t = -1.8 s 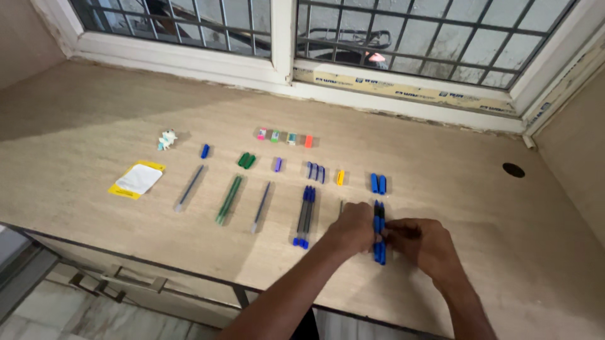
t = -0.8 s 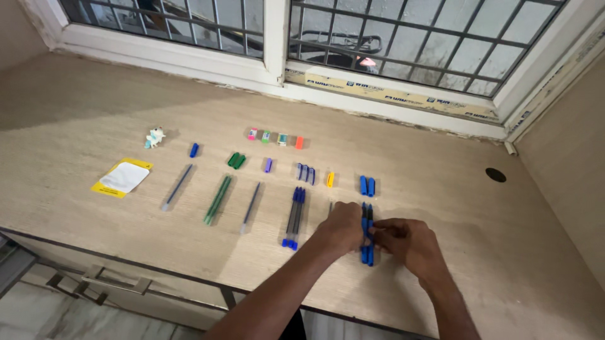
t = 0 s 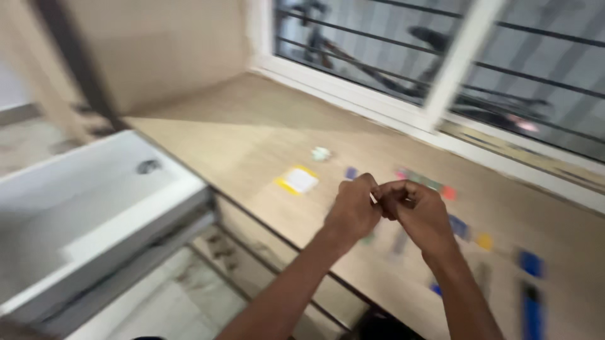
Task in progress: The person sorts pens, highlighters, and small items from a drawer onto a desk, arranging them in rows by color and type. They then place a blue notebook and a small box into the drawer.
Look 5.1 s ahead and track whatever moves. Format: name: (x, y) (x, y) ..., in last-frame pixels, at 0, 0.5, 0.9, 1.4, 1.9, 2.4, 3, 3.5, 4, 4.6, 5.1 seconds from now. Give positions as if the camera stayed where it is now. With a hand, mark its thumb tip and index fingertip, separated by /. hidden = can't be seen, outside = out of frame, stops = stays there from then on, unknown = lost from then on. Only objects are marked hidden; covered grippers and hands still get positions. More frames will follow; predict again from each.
small black cord loop: (148, 167) (148, 167) (148, 167) (148, 167) (148, 168) (149, 145) (223, 132) (343, 141) (334, 152) (336, 147) (336, 147)
white drawer with wooden front: (274, 260) hidden hidden hidden hidden hidden hidden hidden hidden (255, 244) (258, 260)
left hand: (382, 201)/(377, 194) (146, 192)/(137, 189) (47, 190)/(42, 193) (55, 224)/(46, 229) (61, 225)/(50, 232) (72, 228)/(63, 230) (183, 168)/(185, 156) (260, 208)/(259, 199) (278, 230)/(275, 221) (273, 256)/(269, 245) (248, 297)/(240, 273)
right hand: (383, 195)/(376, 194) (157, 189)/(153, 184) (133, 181)/(138, 177) (138, 173)/(137, 157) (142, 169)/(138, 164) (147, 153)/(145, 135) (227, 143)/(226, 132) (345, 139)/(346, 138) (338, 148)/(338, 143) (286, 143)/(284, 137) (244, 230)/(242, 227)

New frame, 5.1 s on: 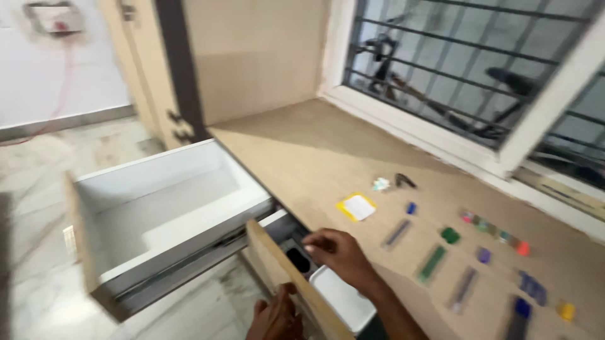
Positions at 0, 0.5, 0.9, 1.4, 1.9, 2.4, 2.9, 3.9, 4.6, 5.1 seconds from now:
white drawer with wooden front: (307, 279) (282, 296) (259, 297) stops
blue notebook with flap: hidden (206, 331) (206, 331) (206, 331) (235, 296) (228, 246) (171, 171) (228, 197) (242, 201) (227, 195)
left hand: (298, 316)/(292, 289) outside/(220, 320) outside (247, 288)/(241, 267) (252, 315)/(251, 296) (250, 262)/(250, 229) (206, 197)/(196, 184) (231, 201)/(233, 192) (235, 208)/(236, 194) (217, 227)/(224, 222)
right hand: (309, 249)/(306, 245) (304, 281)/(301, 278) (280, 320)/(277, 314) (269, 339)/(257, 334) outside/(251, 338) (289, 291)/(307, 278) (227, 181)/(229, 177) (250, 168)/(251, 159) stops

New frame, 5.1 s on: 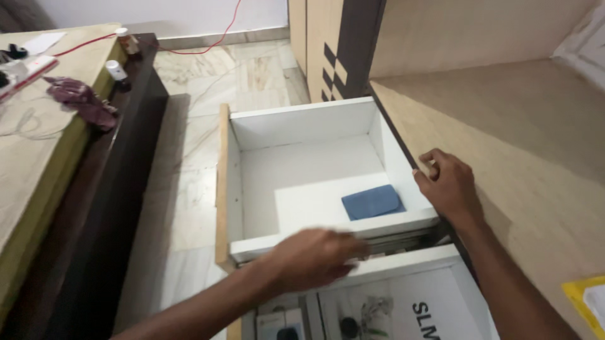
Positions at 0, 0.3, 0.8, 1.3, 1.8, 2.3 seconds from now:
computer mouse box: (283, 328) (283, 328) outside outside (335, 280) (348, 177)
left hand: (356, 266)/(366, 258) (306, 336)/(313, 317) outside/(300, 329) outside/(309, 329) (314, 272)/(323, 241) (345, 170)/(330, 165)

